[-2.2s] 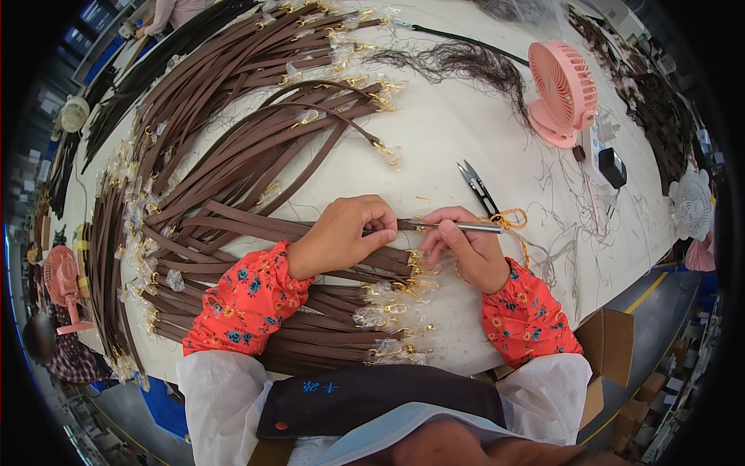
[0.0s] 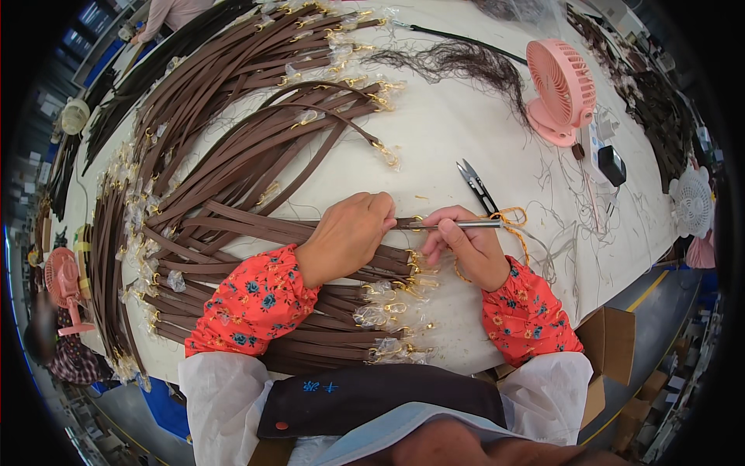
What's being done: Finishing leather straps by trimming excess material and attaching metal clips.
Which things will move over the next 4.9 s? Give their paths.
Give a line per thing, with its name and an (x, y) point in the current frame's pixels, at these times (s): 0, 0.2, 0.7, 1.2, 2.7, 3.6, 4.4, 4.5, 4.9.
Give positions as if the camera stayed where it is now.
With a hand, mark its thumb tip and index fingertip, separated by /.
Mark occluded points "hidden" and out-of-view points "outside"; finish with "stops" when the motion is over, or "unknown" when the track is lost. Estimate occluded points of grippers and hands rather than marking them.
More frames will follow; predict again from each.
silver thread-burning pen: (461, 224) (461, 224) (455, 226) (450, 230) (456, 215) (477, 208) (486, 198) (481, 201) (460, 219)
brown leather strap with gold clips: hidden hidden hidden hidden (297, 192) (295, 207) stops
right hand: (445, 222)/(426, 225) (445, 222)/(426, 225) (443, 227)/(429, 219) (437, 236)/(425, 229) (442, 223)/(433, 210) (472, 209)/(453, 184) (496, 190)/(469, 188) (494, 192)/(465, 193) (457, 213)/(435, 220)

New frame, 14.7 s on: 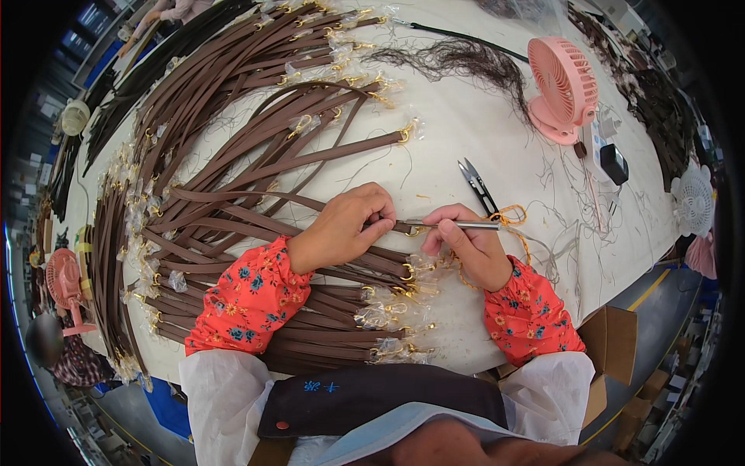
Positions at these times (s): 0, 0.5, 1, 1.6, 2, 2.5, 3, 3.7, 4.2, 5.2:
silver thread-burning pen: (456, 225) (453, 226) (449, 238) (474, 210) (478, 207) (484, 202) (460, 226) stops
brown leather strap with gold clips: (299, 199) (278, 230) (321, 244) hidden hidden hidden hidden hidden hidden hidden
brown leather strap with gold clips: (304, 160) (304, 160) (282, 179) (298, 211) stops
left hand: (388, 225)/(387, 220) (384, 260)/(382, 256) (355, 183)/(361, 167) (401, 238)/(413, 225) (398, 228)/(406, 220) (402, 234)/(405, 230) (390, 222)/(388, 217) (390, 226)/(388, 222) stops
right hand: (443, 224)/(426, 223) (441, 232)/(435, 221) (432, 249)/(423, 242) (461, 212)/(449, 190) (472, 204)/(456, 180) (482, 201)/(463, 182) (452, 223)/(429, 226) unknown

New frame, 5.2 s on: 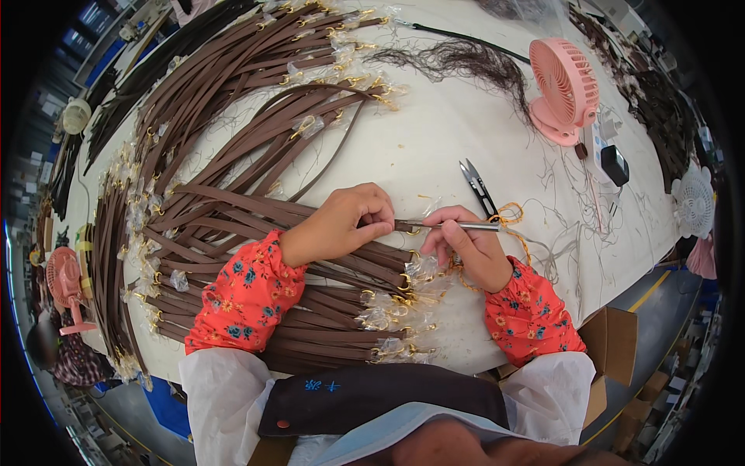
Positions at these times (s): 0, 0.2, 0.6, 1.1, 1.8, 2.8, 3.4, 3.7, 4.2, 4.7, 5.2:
silver thread-burning pen: (456, 226) (456, 226) (457, 225) (457, 225) (468, 218) (470, 215) (468, 215) (461, 222) (459, 223) (459, 223) (464, 218)
right hand: (448, 223)/(426, 223) (447, 223)/(425, 223) (447, 223)/(425, 223) (446, 223)/(425, 223) (462, 220)/(446, 214) (461, 222)/(446, 195) (463, 211)/(441, 206) (453, 219)/(432, 221) (450, 220)/(429, 223) (451, 220)/(430, 221) (457, 213)/(436, 215)

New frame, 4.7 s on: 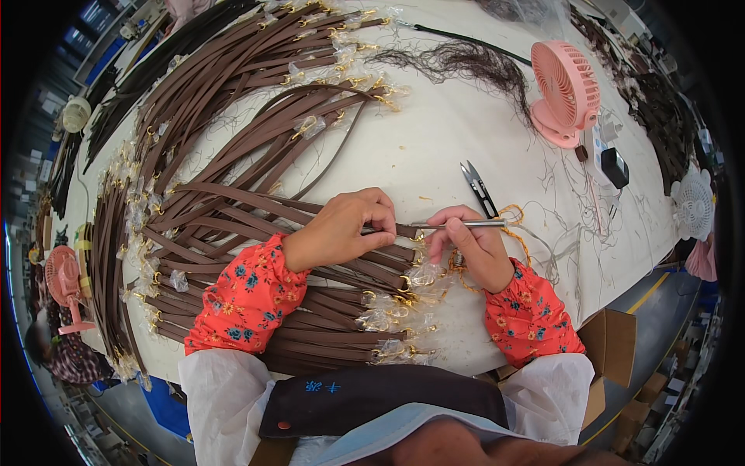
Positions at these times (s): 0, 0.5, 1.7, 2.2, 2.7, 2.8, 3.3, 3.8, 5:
left hand: (390, 240)/(385, 232) (390, 234)/(390, 221) (388, 235)/(385, 222) (387, 236)/(384, 222) (387, 236)/(384, 222) (387, 236)/(384, 222) (388, 236)/(384, 223) (383, 225)/(378, 217) (392, 220)/(382, 215)

